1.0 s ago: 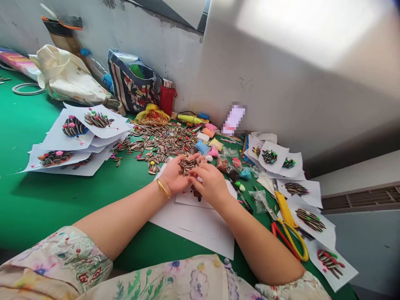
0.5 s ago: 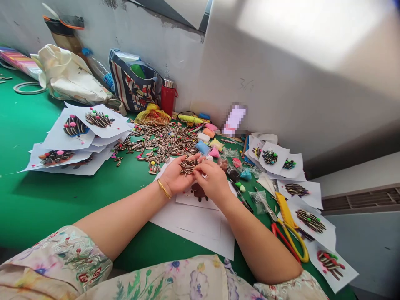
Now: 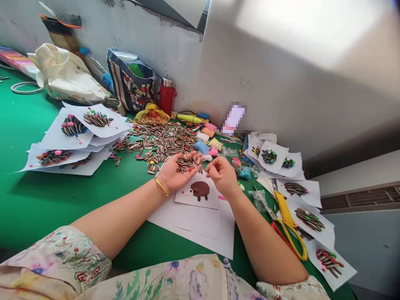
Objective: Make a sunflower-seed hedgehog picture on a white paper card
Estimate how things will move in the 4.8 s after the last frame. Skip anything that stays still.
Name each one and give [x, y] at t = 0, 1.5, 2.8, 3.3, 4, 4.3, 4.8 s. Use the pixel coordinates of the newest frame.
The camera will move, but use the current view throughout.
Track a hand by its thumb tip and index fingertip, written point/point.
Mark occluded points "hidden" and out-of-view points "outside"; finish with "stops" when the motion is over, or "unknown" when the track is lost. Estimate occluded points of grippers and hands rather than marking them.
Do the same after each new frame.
striped sunflower seed: [207, 173] [194, 187] stops
right hand: [209, 168]/[209, 169] [201, 185]/[193, 189] [202, 177]/[194, 177] [196, 170]/[193, 172] [195, 171]/[192, 174] [202, 168]/[203, 167] [202, 170]/[204, 168]

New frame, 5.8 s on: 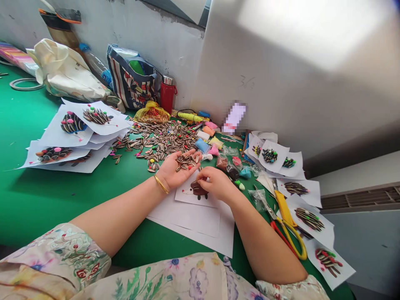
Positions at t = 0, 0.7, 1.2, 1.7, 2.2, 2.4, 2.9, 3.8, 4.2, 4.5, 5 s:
right hand: [201, 181]/[198, 183] [203, 190]/[200, 193] [202, 189]/[200, 193] [201, 189]/[200, 193] [200, 189]/[200, 192] [201, 188]/[200, 191] [199, 170]/[193, 170] [202, 169]/[201, 169] [205, 167]/[203, 165] [203, 161]/[197, 156] [195, 160]/[193, 162]

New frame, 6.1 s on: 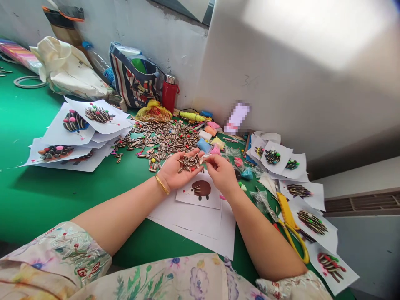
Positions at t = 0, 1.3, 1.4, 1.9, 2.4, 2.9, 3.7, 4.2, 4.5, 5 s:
striped sunflower seed: [206, 162] [202, 164] [200, 172] [196, 185] [195, 185] [195, 186] [197, 187] [197, 187] hidden hidden
right hand: [208, 164]/[203, 163] [205, 165]/[200, 165] [204, 173]/[199, 174] [201, 182]/[194, 185] [203, 183]/[194, 188] [201, 184]/[194, 189] [200, 177]/[188, 176] [200, 171]/[191, 164] [185, 173]/[180, 170] [192, 166]/[187, 165]

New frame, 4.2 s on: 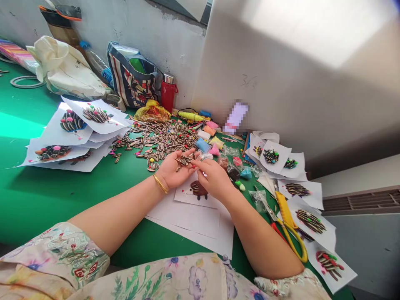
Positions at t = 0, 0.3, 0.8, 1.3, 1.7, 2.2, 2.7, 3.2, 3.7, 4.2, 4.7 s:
handful of sunflower seeds: [186, 161] [184, 162] [183, 161] [183, 162] [184, 163] [183, 155] [177, 155] hidden hidden hidden hidden
handful of sunflower seeds: hidden hidden hidden hidden hidden hidden hidden hidden hidden [159, 136] [174, 156]
left hand: [184, 152]/[195, 149] [185, 152]/[197, 150] [180, 149]/[196, 149] [178, 148]/[195, 148] [179, 148]/[196, 150] [171, 143]/[189, 142] [152, 124]/[177, 127] [165, 137]/[166, 133] [183, 142]/[181, 142] [161, 125]/[162, 131] [181, 147]/[180, 148]
right hand: [198, 171]/[190, 163] [184, 173]/[178, 170] [190, 166]/[185, 165] [190, 166]/[184, 161] [189, 168]/[182, 159] [200, 165]/[194, 159] [201, 166]/[195, 161] [204, 164]/[198, 161] [203, 164]/[197, 162] [203, 164]/[196, 162] [201, 163]/[194, 159]

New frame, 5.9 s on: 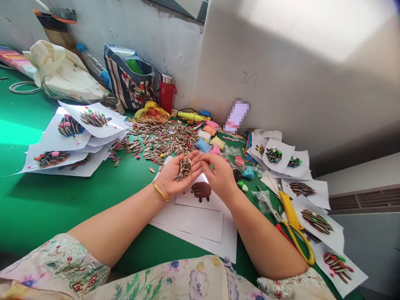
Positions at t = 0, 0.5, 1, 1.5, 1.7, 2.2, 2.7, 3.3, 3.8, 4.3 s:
handful of sunflower seeds: [184, 167] [179, 165] [179, 166] [179, 166] [180, 166] [181, 167] [185, 171] [185, 171] [186, 173] [189, 174]
striped sunflower seed: [201, 162] [195, 184] [195, 185] [195, 186] [195, 186] [196, 187] hidden hidden hidden hidden
left hand: [187, 156]/[196, 151] [180, 153]/[189, 148] [180, 153]/[190, 149] [181, 153]/[190, 149] [181, 153]/[190, 149] [182, 154]/[193, 149] [188, 157]/[199, 153] [189, 156]/[200, 152] [190, 157]/[201, 155] [193, 160]/[198, 161]
right hand: [203, 163]/[197, 162] [200, 181]/[194, 184] [201, 182]/[193, 188] [203, 184]/[193, 188] [202, 184]/[193, 189] [198, 175]/[190, 177] [194, 172]/[191, 171] [192, 175]/[190, 176] [196, 168]/[190, 165] [198, 164]/[192, 163]

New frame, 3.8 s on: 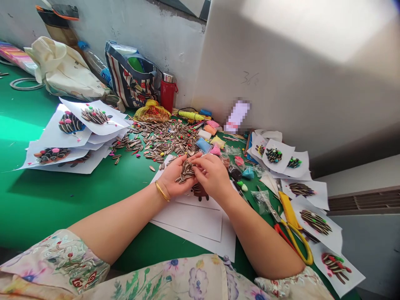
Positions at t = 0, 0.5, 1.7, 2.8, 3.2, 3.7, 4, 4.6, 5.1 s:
striped sunflower seed: hidden [193, 163] [203, 165] [199, 182] [199, 183] [199, 182] [199, 185] hidden hidden
left hand: [190, 156]/[201, 154] [193, 159]/[199, 160] [180, 151]/[194, 149] [181, 154]/[191, 151] [181, 154]/[191, 151] [181, 153]/[193, 151] [185, 153]/[199, 152] [191, 158]/[201, 158] [188, 156]/[204, 156]
right hand: [196, 167]/[191, 164] [198, 163]/[193, 162] [208, 165]/[201, 164] [202, 181]/[199, 183] [202, 180]/[200, 185] [203, 180]/[198, 182] [205, 173]/[199, 172] [200, 166]/[192, 163] [210, 165]/[205, 159]

